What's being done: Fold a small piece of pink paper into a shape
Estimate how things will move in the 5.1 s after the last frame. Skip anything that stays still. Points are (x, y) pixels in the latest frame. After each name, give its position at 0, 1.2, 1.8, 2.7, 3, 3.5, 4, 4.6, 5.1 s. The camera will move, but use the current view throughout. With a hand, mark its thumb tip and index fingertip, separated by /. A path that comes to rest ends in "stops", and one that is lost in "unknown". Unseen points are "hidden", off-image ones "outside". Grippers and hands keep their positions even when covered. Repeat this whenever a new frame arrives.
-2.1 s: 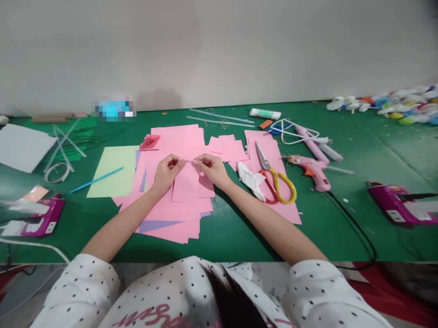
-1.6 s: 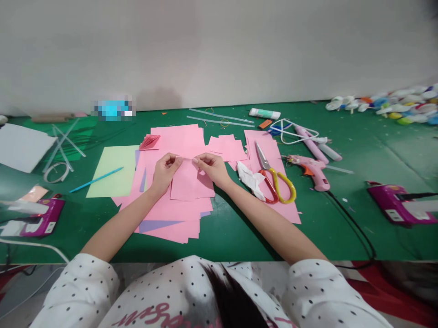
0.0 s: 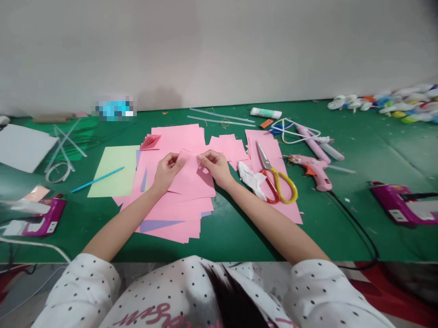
small pink folding paper: (186, 173) (189, 172) (189, 173) (187, 180) stops
right hand: (198, 156)/(201, 162) (199, 155)/(198, 157) (198, 155)/(197, 157) (192, 163)/(191, 162) (191, 165)/(191, 164) (191, 165)/(191, 164) (191, 166)/(191, 165) (194, 161)/(195, 162) (196, 161)/(196, 161)

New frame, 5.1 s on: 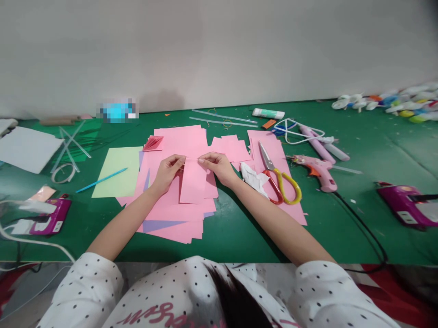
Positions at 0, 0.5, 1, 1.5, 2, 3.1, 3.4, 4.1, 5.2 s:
left hand: (186, 159)/(187, 162) (187, 163)/(188, 158) (187, 167)/(190, 160) (188, 170)/(192, 165) (187, 168)/(191, 165) (190, 169)/(192, 166) (189, 170)/(193, 166) (191, 167)/(190, 167) (190, 167)/(189, 166)

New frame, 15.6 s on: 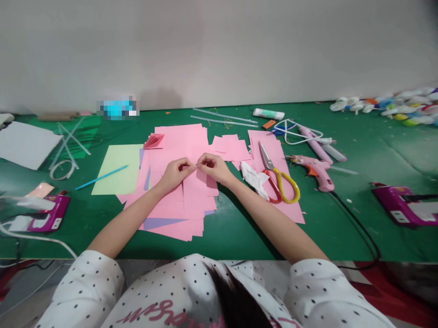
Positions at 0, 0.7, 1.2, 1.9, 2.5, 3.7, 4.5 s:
small pink folding paper: (195, 187) (193, 184) (194, 184) (201, 179) (202, 171) (195, 173) (188, 166)
left hand: (197, 168)/(193, 171) (192, 163)/(190, 166) (192, 165)/(192, 165) (186, 167)/(186, 166) (192, 161)/(189, 157) (187, 157)/(183, 147) (187, 158)/(173, 142)
right hand: (198, 167)/(199, 167) (197, 163)/(200, 163) (195, 165)/(196, 164) (200, 160)/(202, 161) (207, 151)/(210, 152) (200, 160)/(199, 151) (195, 164)/(194, 160)

